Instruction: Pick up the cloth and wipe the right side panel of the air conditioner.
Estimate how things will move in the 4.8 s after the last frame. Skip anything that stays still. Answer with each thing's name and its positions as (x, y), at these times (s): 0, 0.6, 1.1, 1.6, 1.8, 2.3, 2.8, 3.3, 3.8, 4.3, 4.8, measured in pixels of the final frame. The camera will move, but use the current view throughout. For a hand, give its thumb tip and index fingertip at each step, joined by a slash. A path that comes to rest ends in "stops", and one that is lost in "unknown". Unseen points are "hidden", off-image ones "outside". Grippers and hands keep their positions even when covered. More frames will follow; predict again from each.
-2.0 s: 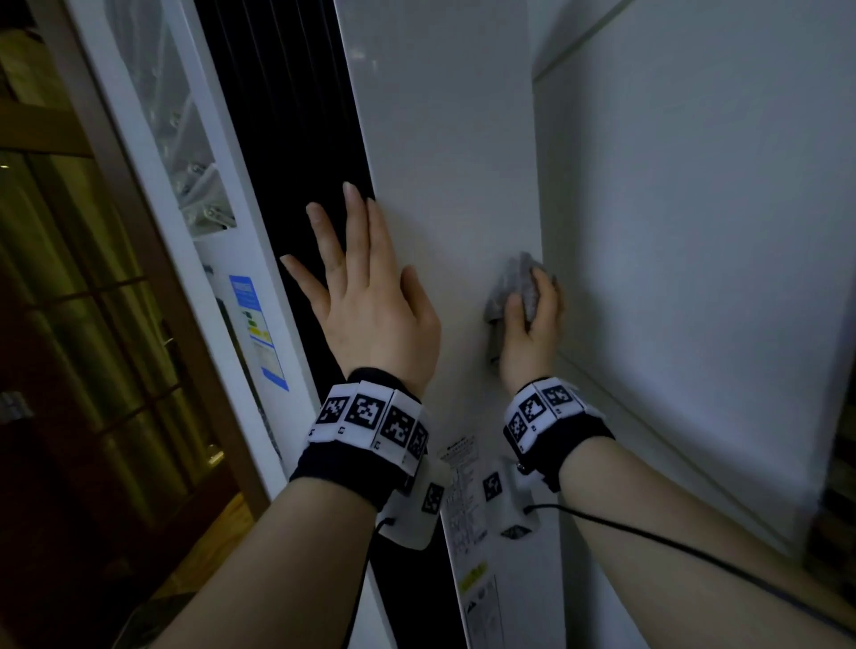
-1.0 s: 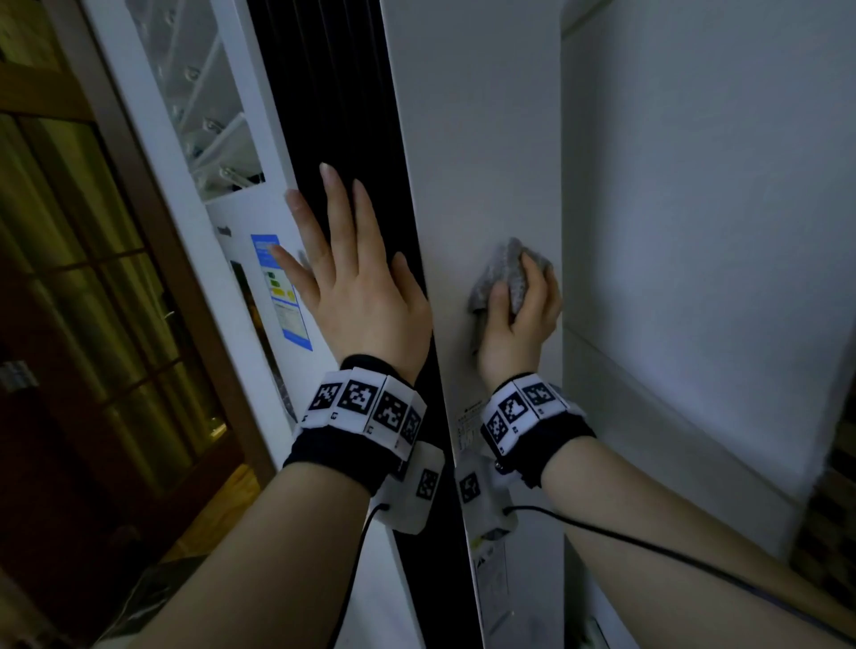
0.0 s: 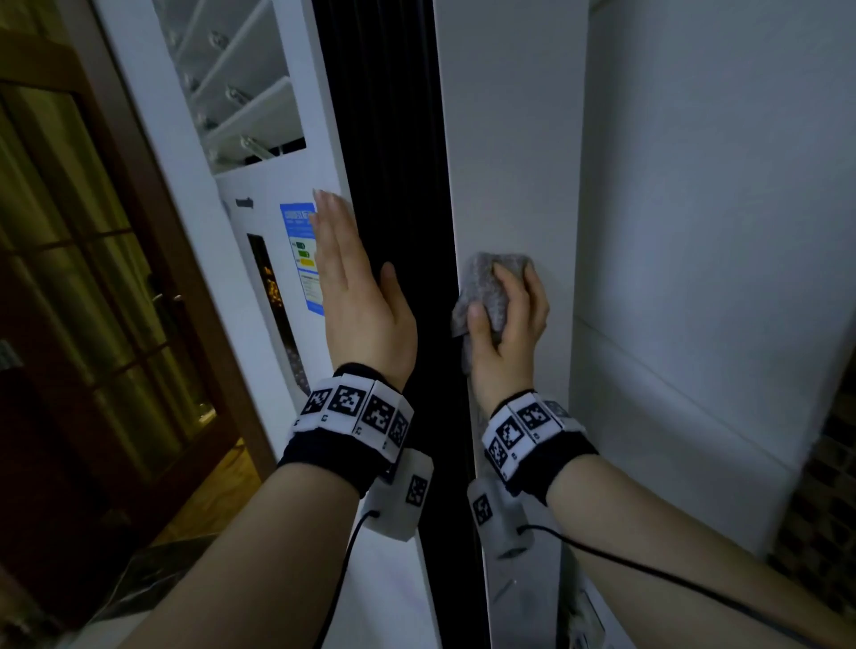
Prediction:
gray cloth: (487, 293) (445, 316) (450, 317) (428, 356) (455, 348) (479, 340) (503, 323) (516, 316) (541, 305) (561, 317) (550, 329)
left hand: (375, 262)/(324, 197) (356, 284)/(331, 223) (350, 306)/(341, 243) (354, 328)/(346, 269) (367, 325)/(345, 267) (390, 315)/(351, 260) (415, 300)/(368, 244) (453, 297)/(414, 233) (462, 298)/(430, 239) stops
right hand: (472, 304)/(492, 265) (427, 335)/(438, 302) (430, 327)/(445, 291) (410, 373)/(418, 338) (439, 353)/(455, 321) (479, 340)/(493, 307) (501, 330)/(515, 298) (515, 322)/(526, 288) (536, 309)/(549, 284) (567, 311)/(580, 295) (549, 330)/(566, 312)

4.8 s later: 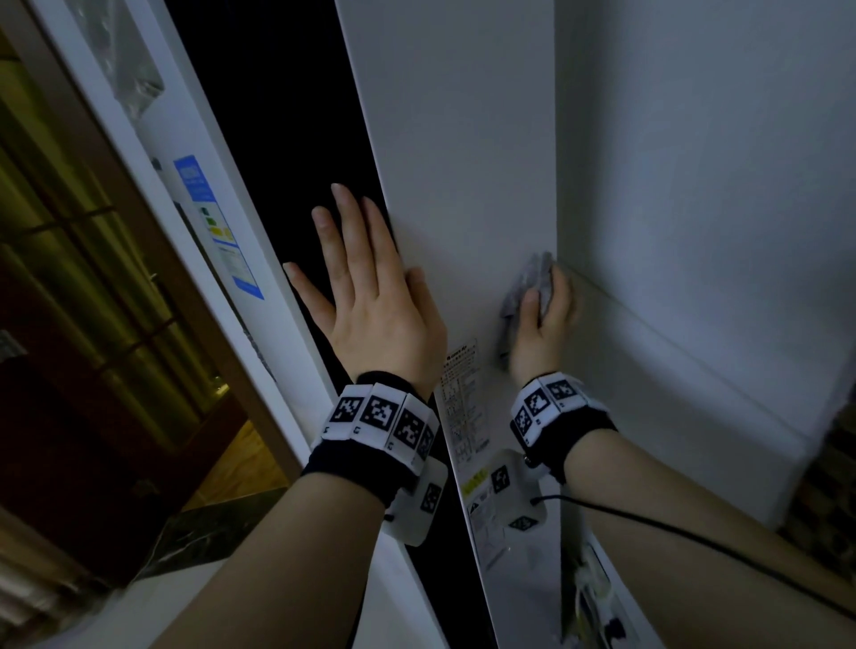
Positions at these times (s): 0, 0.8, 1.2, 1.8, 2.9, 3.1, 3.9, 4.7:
gray cloth: (530, 289) (504, 302) (491, 317) (454, 355) (403, 401) (393, 413) (438, 418) (468, 417)
left hand: (400, 264)/(351, 195) (374, 290)/(327, 221) (348, 308)/(286, 248) (323, 335)/(265, 275) (312, 379)/(289, 320) (317, 393)/(297, 335) (345, 414)/(312, 370) (366, 447)/(326, 422)
right hand: (528, 291)/(548, 268) (502, 308)/(526, 279) (489, 323)/(514, 292) (449, 364)/(461, 326) (395, 408)/(410, 376) (380, 429)/(391, 399) (432, 421)/(447, 393) (457, 420)/(472, 395)

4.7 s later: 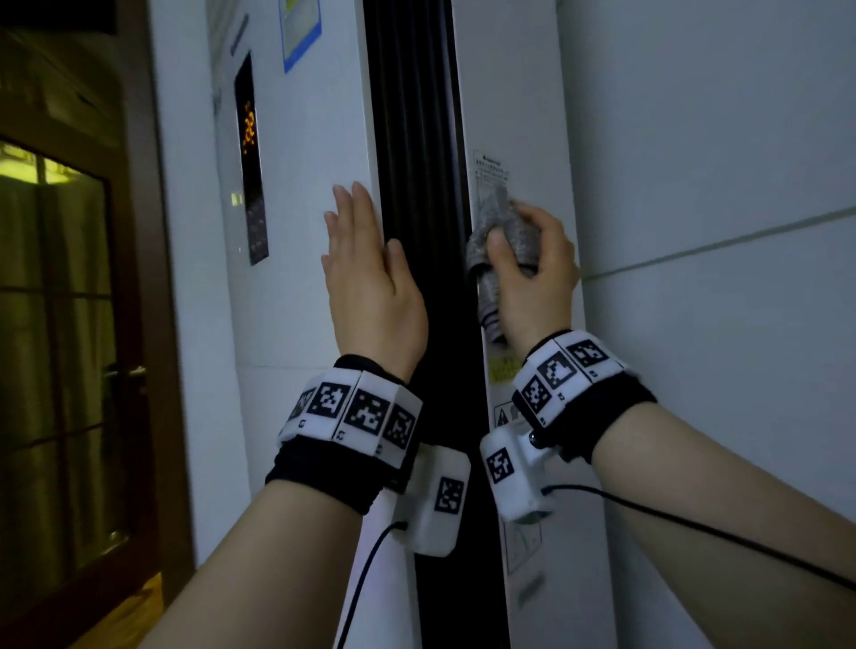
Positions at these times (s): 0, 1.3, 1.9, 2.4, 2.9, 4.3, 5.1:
gray cloth: (502, 244) (527, 236) (544, 237) (548, 237) (571, 270) (508, 281) (465, 279)
left hand: (380, 239)/(344, 182) (390, 213)/(354, 189) (393, 215)/(349, 166) (390, 213)/(346, 167) (389, 215)/(345, 168) (372, 236)/(337, 184) (365, 291)/(344, 240)
right hand: (490, 236)/(507, 210) (521, 239)/(538, 204) (540, 238)/(556, 210) (546, 245)/(558, 222) (567, 270)/(573, 263) (496, 289)/(512, 251) (449, 293)/(467, 246)

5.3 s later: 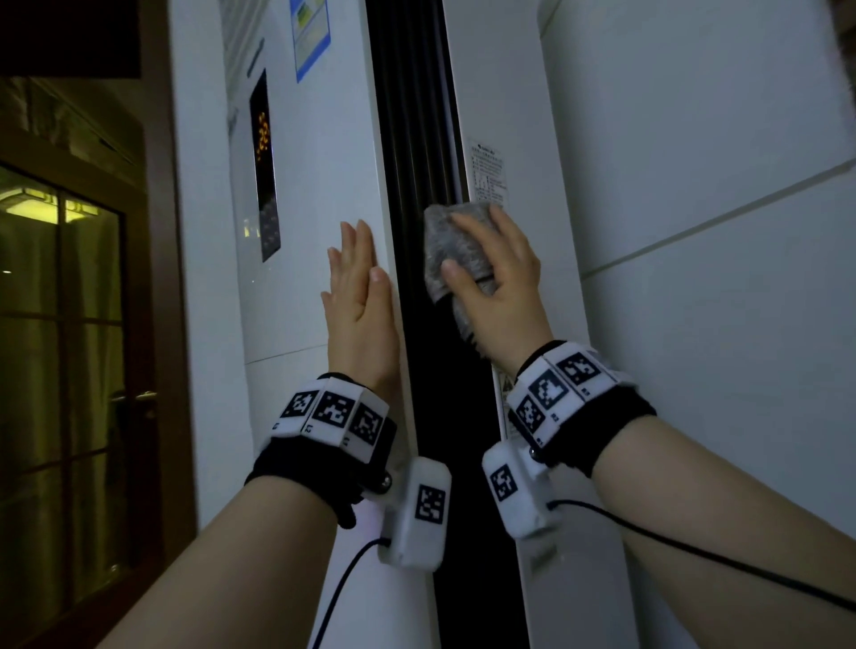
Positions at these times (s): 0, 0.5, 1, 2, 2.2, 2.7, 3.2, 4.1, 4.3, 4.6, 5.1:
gray cloth: (457, 249) (437, 266) (463, 298) (517, 316) (516, 320) (537, 323) (538, 326) (560, 325) (571, 323) (569, 328) (578, 344)
left hand: (371, 268)/(354, 220) (371, 292)/(352, 242) (371, 308)/(354, 257) (393, 316)/(356, 272) (390, 316)/(357, 271) (387, 317)/(352, 271) (447, 305)/(411, 246) (470, 313)/(437, 258) stops
right hand: (447, 263)/(456, 220) (423, 291)/(427, 244) (446, 316)/(458, 272) (511, 329)/(527, 294) (513, 335)/(525, 300) (530, 337)/(544, 303) (535, 342)/(549, 305) (562, 338)/(569, 307) (573, 331)/(583, 307) (572, 340)/(580, 315) (574, 350)/(581, 330)

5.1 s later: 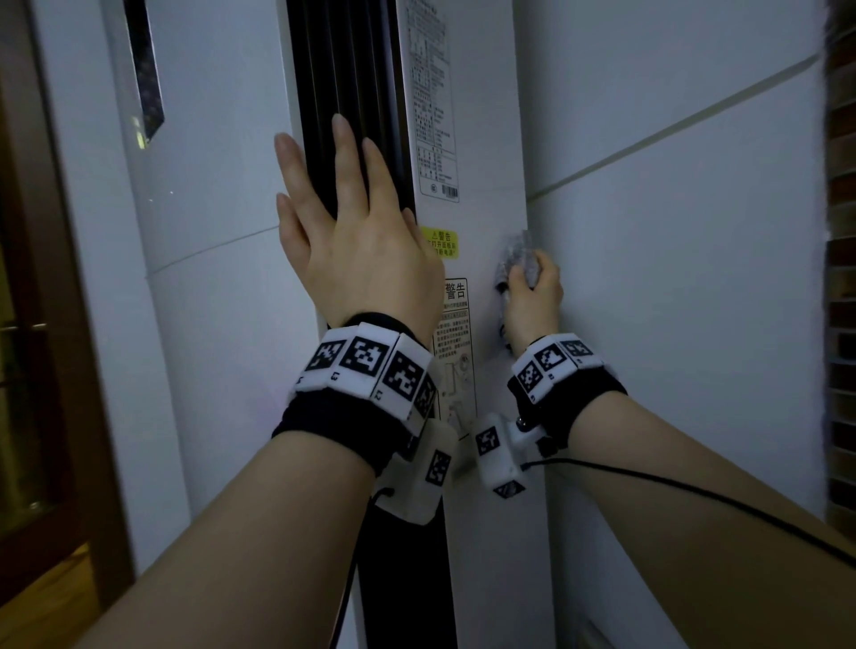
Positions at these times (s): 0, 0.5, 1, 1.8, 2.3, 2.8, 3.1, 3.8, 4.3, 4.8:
gray cloth: (518, 262) (510, 278) (504, 275) (473, 273) (456, 278) (443, 291) (396, 272) (379, 292) (408, 314) (459, 305)
left hand: (396, 212)/(358, 139) (395, 213)/(357, 140) (393, 215)/(357, 140) (379, 222)/(353, 149) (312, 243)/(255, 193) (311, 247)/(258, 196) (286, 255)/(258, 203) (285, 292)/(259, 235) (287, 301)/(261, 241) (321, 284)/(261, 238)
right hand: (513, 268)/(522, 247) (510, 285)/(521, 262) (497, 283)/(507, 258) (466, 287)/(485, 253) (446, 292)/(462, 256) (430, 303)/(446, 265) (375, 297)/(388, 246) (369, 314)/(381, 267) (394, 330)/(412, 287) (453, 322)/(468, 288)

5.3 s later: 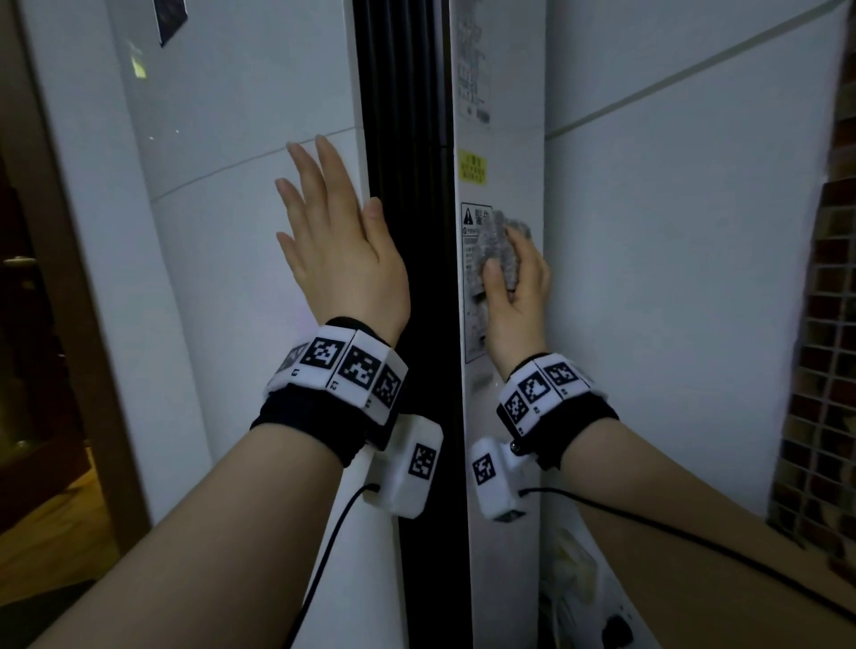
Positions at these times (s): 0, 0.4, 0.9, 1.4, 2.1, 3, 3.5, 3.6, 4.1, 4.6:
gray cloth: (498, 249) (505, 252) (506, 247) (520, 238) (536, 256) (519, 273) (509, 280) (504, 279) (491, 276) (483, 288)
left hand: (354, 202)/(307, 140) (397, 204)/(364, 119) (441, 199)/(382, 117) (449, 198)/(390, 118) (449, 200)/(390, 124) (447, 204)/(389, 127) (441, 206)/(388, 125) (436, 207)/(388, 126) (409, 214)/(379, 122) (356, 232)/(324, 171)
right hand: (488, 263)/(506, 230) (501, 261)/(515, 230) (505, 253)/(516, 224) (519, 242)/(529, 218) (533, 261)/(541, 246) (518, 279)/(528, 258) (504, 286)/(518, 260) (499, 285)/(513, 259) (490, 285)/(503, 256) (475, 291)/(491, 259)

